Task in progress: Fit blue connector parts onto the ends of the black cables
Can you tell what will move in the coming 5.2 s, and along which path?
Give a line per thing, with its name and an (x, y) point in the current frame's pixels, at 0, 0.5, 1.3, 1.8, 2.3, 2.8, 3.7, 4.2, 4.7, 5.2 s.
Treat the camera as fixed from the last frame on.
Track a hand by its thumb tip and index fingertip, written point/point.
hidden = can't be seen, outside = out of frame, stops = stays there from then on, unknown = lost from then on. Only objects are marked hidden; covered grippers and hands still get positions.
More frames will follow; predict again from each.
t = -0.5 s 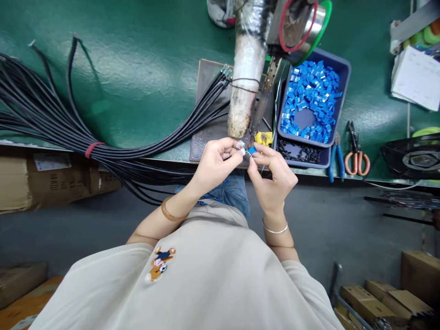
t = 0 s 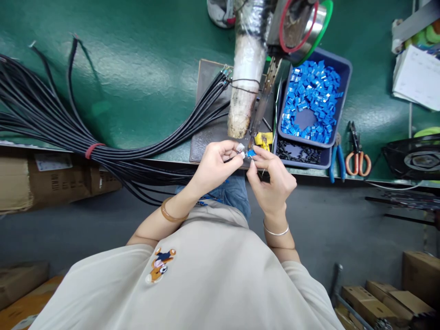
black cable with blue connector: (234, 154) (236, 163) (235, 157) (235, 152) (234, 155) (233, 160) (232, 156) (233, 164) (207, 215) (207, 215)
thin solder wire: (251, 159) (267, 161) (262, 154) (251, 157) (250, 160) (252, 162) (251, 157) (278, 161) (321, 168) (295, 111)
left hand: (246, 158)/(244, 159) (245, 170)/(244, 171) (248, 163)/(242, 164) (250, 155)/(246, 155) (248, 158)/(244, 159) (242, 161)/(241, 165) (240, 155)/(240, 158) (243, 165)/(242, 169) (215, 136)/(214, 134) (234, 196)/(234, 196)
right hand: (253, 164)/(252, 170) (268, 165)/(264, 165) (276, 169)/(279, 164) (253, 164)/(253, 168) (251, 167)/(251, 171) (255, 167)/(255, 169) (254, 162)/(254, 167) (258, 167)/(258, 170) (374, 251)/(322, 207) (296, 154)/(295, 152)

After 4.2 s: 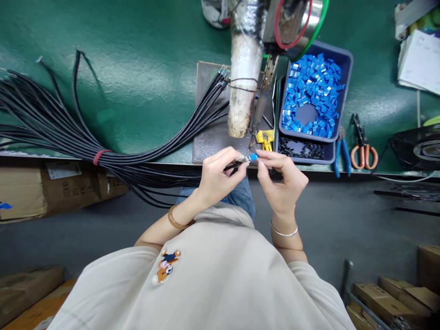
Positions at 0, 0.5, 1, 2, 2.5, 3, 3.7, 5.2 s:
black cable with blue connector: (235, 163) (210, 220) stops
black cable: hidden hidden (221, 187) (228, 168) (232, 167) (235, 170) (230, 172) (252, 177)
thin solder wire: (280, 158) (324, 163) (295, 106) (305, 116) (288, 136) (265, 131) (266, 142) (304, 135)
left hand: (245, 164)/(244, 168) (216, 136)/(215, 134) (238, 195)/(238, 195) (245, 170)/(241, 165) (248, 166)/(245, 174) (253, 171)/(245, 180) (250, 172)/(240, 180) (253, 182)/(255, 180)
right hand: (260, 165)/(260, 168) (382, 244)/(328, 202) (299, 150)/(298, 148) (311, 148)/(312, 151) (295, 151)/(289, 153) (252, 165)/(252, 166) (258, 170)/(257, 170) (311, 158)/(303, 162)

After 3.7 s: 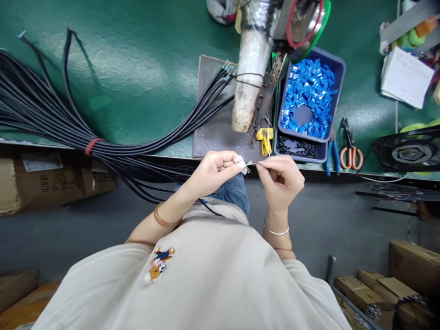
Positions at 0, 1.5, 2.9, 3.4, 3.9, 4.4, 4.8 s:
black cable: (232, 166) (254, 171) (234, 161) (235, 165) (235, 166) (238, 169) (241, 170)
thin solder wire: (268, 138) (302, 133) (266, 134) (265, 134) (267, 136) (266, 140) (266, 141)
left hand: (253, 166)/(241, 174) (254, 176)/(256, 174) (254, 160)/(245, 163) (251, 163)/(252, 166) (247, 167)/(242, 166) (251, 171)/(250, 171) (250, 172)/(250, 172)
right hand: (259, 164)/(258, 165) (309, 155)/(301, 159) (257, 156)/(254, 156) (257, 155)/(253, 158) (252, 162)/(250, 159) (254, 167)/(253, 169) (262, 164)/(260, 160)

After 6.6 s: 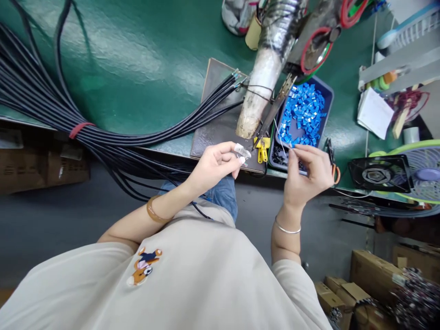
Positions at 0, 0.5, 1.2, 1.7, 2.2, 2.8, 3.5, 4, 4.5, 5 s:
black cable: (232, 157) (238, 161) (238, 157) (239, 153) stops
blue connector: (291, 147) (257, 158) (253, 157) (254, 153) stops
thin solder wire: (280, 139) (254, 163) (254, 163) (257, 160) (256, 158) stops
left hand: (248, 160)/(246, 160) (253, 166)/(245, 167) (253, 161)/(245, 167) (254, 157)/(247, 163) (256, 154)/(248, 159) (254, 154)/(247, 158) (251, 155)/(247, 158) stops
right hand: (292, 152)/(292, 152) (259, 168)/(261, 169) (256, 169)/(257, 172) (258, 167)/(259, 172) (258, 164)/(259, 169) stops

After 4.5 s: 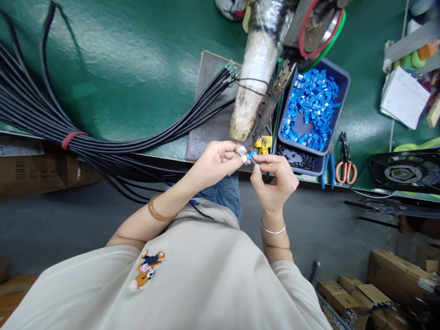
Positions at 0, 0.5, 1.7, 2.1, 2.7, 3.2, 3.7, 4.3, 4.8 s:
black cable: (232, 155) (233, 154) (234, 154) (236, 172) (238, 190) (227, 174) (229, 173) (226, 167) (230, 159)
blue connector: (252, 156) (252, 155) (252, 156) (254, 175) (258, 190) (249, 173) (246, 172) (249, 167) (251, 157)
thin solder wire: (254, 161) (253, 160) (251, 161) (268, 157) (285, 158) (268, 141) (261, 151) (263, 155) (251, 162)
left hand: (250, 161)/(243, 163) (247, 161)/(242, 163) (249, 159)/(242, 164) (245, 185)/(245, 178) (238, 196)/(242, 201) (242, 179)/(239, 178) (243, 175)/(240, 176) (244, 169)/(244, 169) (245, 157)/(245, 161)
right hand: (255, 166)/(256, 173) (255, 164)/(256, 171) (253, 166)/(254, 171) (271, 175)/(272, 179) (272, 179)/(268, 179) (253, 168)/(252, 174) (248, 177)/(245, 170) (284, 178)/(293, 170) (253, 168)/(252, 168)

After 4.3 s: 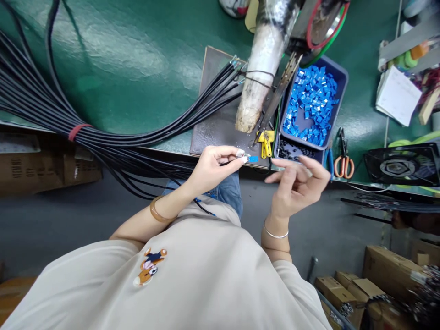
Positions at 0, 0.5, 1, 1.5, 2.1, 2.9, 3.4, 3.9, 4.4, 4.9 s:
black cable: (231, 159) (235, 152) (234, 153) (235, 160) (235, 167) (233, 159) (236, 151) stops
blue connector: (254, 159) (256, 150) (255, 152) (254, 156) (259, 162) (256, 158) (257, 148) stops
thin solder wire: (267, 147) (256, 154) (255, 156) (256, 155) (264, 147) (257, 166) (256, 153) stops
left hand: (248, 161)/(248, 161) (250, 149)/(249, 154) (248, 151)/(246, 155) (246, 161)/(251, 162) (245, 165)/(248, 169) (250, 165)/(245, 168) (250, 151)/(249, 155) stops
right hand: (288, 169)/(297, 160) (257, 161)/(257, 160) (255, 162)/(255, 165) (258, 160)/(258, 162) (264, 164)/(256, 173) (276, 169)/(281, 160) (259, 160)/(259, 162) stops

